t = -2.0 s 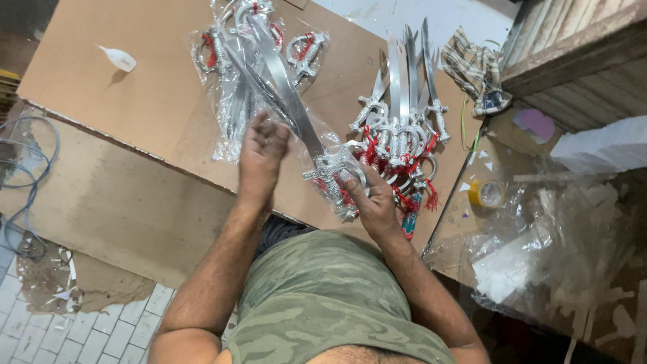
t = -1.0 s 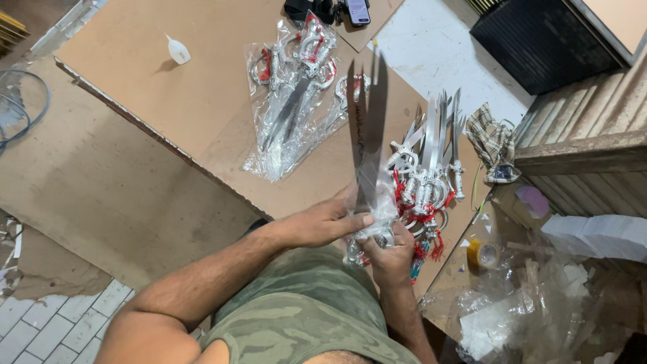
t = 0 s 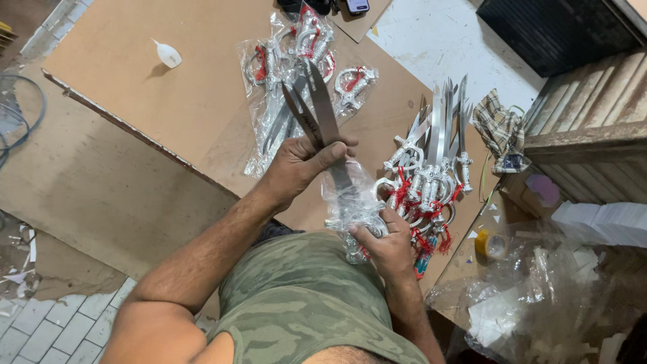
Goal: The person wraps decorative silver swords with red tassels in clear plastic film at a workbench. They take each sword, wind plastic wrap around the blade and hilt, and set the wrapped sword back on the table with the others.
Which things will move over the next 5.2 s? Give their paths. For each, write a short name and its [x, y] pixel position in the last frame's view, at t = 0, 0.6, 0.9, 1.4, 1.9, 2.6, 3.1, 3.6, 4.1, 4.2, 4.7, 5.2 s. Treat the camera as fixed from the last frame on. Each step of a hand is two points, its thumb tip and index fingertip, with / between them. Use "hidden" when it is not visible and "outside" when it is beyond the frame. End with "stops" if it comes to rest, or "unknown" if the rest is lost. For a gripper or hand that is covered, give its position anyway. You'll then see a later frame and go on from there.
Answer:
silver sword with red tassel: [341, 170] [297, 155] [182, 91] [387, 204] [472, 276] [366, 174] [320, 152] [327, 107] [333, 116] [338, 123] [338, 137] [320, 108]
fork-tipped silver sword with red tassel: [334, 170] [289, 158] [171, 94] [372, 205] [461, 275] [366, 177] [321, 155] [318, 146] [312, 128] stops
clear plastic sleeve: [356, 217] [367, 227] [547, 320] [569, 306] hidden hidden hidden hidden hidden hidden hidden hidden
clear plastic sleeve: [346, 192] [305, 170] [193, 85] [362, 199] [357, 210] [245, 153] [229, 135] stops
left hand: [338, 154]/[350, 151] [273, 121]/[295, 135] [131, 67]/[164, 62] [344, 166]/[354, 173] [336, 205]/[331, 181] [229, 111]/[218, 100] [279, 138]/[274, 128] [316, 138]/[326, 130] [310, 143]/[329, 137] [314, 149]/[328, 148] [311, 155]/[322, 174] [301, 144]/[318, 146]
right hand: [352, 227]/[357, 209] [397, 236]/[387, 242] [564, 347]/[562, 346] [502, 287]/[507, 274] [481, 281]/[481, 258] [391, 191]/[400, 183] [349, 183]/[350, 178] [319, 230]/[363, 183] [324, 221]/[319, 203] [318, 226]/[313, 207] [316, 235]/[311, 215] [319, 233]/[316, 227]

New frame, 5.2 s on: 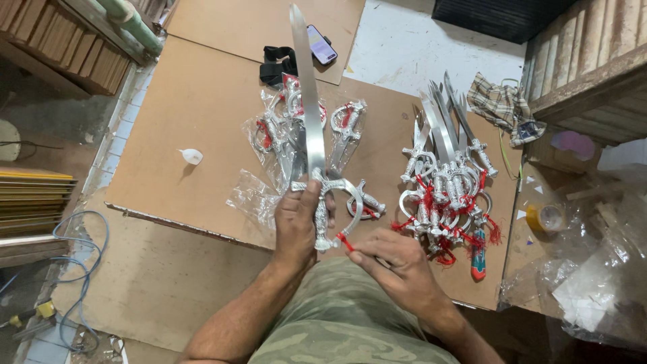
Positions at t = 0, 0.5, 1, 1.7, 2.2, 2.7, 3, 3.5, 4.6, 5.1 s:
silver sword with red tassel: [315, 152] [317, 157] [440, 171] [422, 158] stops
fork-tipped silver sword with red tassel: [342, 186] [342, 186] [342, 186] [336, 186] [348, 183] [334, 164] [295, 162] [299, 162] [291, 178] [286, 167]
left hand: [314, 185]/[329, 181] [319, 192]/[329, 184] [343, 219]/[346, 207] [314, 206]/[312, 197] [328, 191]/[328, 181] [332, 212]/[312, 172] [324, 196]/[334, 199] [318, 194]/[329, 198] [301, 203]/[326, 212] [292, 199]/[316, 212]
right hand: [357, 259]/[354, 254] [358, 254]/[358, 238] [460, 187]/[457, 180] [349, 214]/[347, 202] [355, 223]/[344, 207] [359, 233]/[354, 205] [337, 242]/[358, 209] [335, 238]/[338, 226] [341, 240]/[338, 224] [344, 256]/[338, 252]

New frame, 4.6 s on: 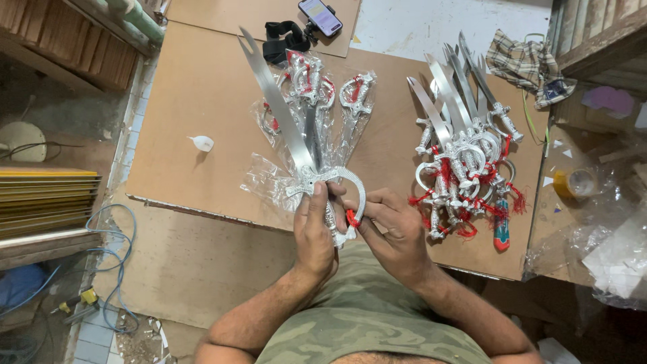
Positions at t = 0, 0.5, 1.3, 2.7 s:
fork-tipped silver sword with red tassel: [300, 157] [295, 146] [389, 126] [470, 132]
plastic-wrapped silver sword: [354, 109] [354, 109] [354, 109] [364, 204]
left hand: [313, 183]/[339, 190] [303, 180]/[329, 191] [367, 163]/[369, 161] [319, 183]/[331, 166]
right hand: [356, 218]/[352, 202] [360, 234]/[353, 231] [419, 163]/[409, 165] [400, 236]/[398, 222]

